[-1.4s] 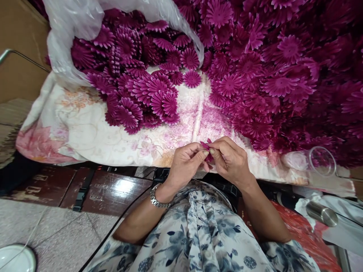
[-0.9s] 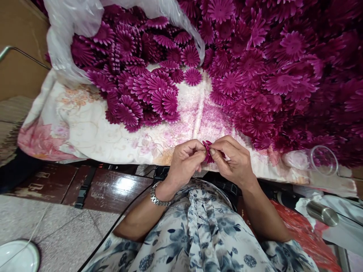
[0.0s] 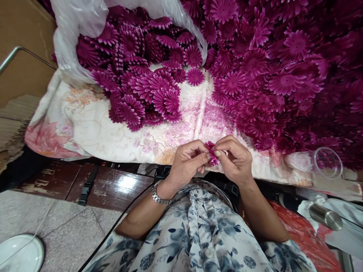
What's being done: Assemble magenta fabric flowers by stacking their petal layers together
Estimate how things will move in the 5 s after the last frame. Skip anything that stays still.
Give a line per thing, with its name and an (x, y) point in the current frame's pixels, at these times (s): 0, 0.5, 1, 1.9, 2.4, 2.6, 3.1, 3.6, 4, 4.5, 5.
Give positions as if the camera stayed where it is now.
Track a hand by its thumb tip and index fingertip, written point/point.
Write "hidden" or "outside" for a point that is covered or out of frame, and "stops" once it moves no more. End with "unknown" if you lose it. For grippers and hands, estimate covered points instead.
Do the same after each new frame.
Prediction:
magenta fabric petal stack: (212, 153) (216, 144) (213, 141) (211, 142) (211, 145) (202, 146) (210, 144) (209, 143) (211, 145) (213, 152) (192, 143)
left hand: (214, 154)/(207, 158) (205, 147)/(196, 149) (215, 147)/(210, 150) (203, 142)/(207, 138) (207, 144)/(209, 148) (196, 139)/(196, 143) (203, 142)/(203, 146) (210, 142)/(210, 150) (204, 143)/(203, 150) (213, 152)/(214, 158) (193, 138)/(188, 143)
right hand: (214, 152)/(213, 154) (233, 137)/(231, 140) (221, 142)/(220, 144) (222, 142)/(221, 145) (217, 143)/(216, 148) (232, 138)/(231, 143) (227, 143)/(217, 142) (213, 148)/(212, 146) (217, 144)/(219, 148) (213, 153)/(219, 156) (236, 142)/(237, 149)

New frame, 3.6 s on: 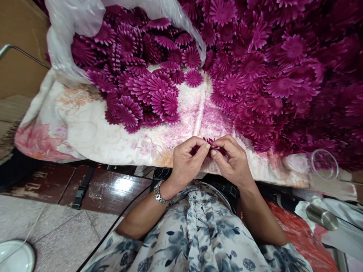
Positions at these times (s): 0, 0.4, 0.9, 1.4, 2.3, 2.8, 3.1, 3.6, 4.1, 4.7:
magenta fabric petal stack: (209, 146) (211, 148) (212, 155) (191, 146) (214, 144) (215, 140) (246, 113) hidden hidden hidden
magenta fabric petal stack: (170, 104) (170, 104) (170, 104) (170, 104) (170, 104) (170, 104) (170, 104) (170, 104) (170, 104) (184, 118)
left hand: (209, 145)/(209, 152) (203, 146)/(202, 152) (212, 154)/(213, 160) (193, 141)/(187, 145) (212, 151)/(216, 133) (208, 146)/(210, 129) (207, 140)/(206, 126) (185, 139)/(188, 130) (170, 141)/(178, 134) (168, 120)/(178, 114)
right hand: (213, 151)/(211, 149) (217, 147)/(218, 150) (212, 156)/(218, 159) (236, 145)/(236, 151) (222, 143)/(223, 142) (213, 149)/(216, 139) (247, 115)/(244, 104) (259, 91)/(261, 75) (172, 108)/(167, 93) (190, 121)/(188, 124)

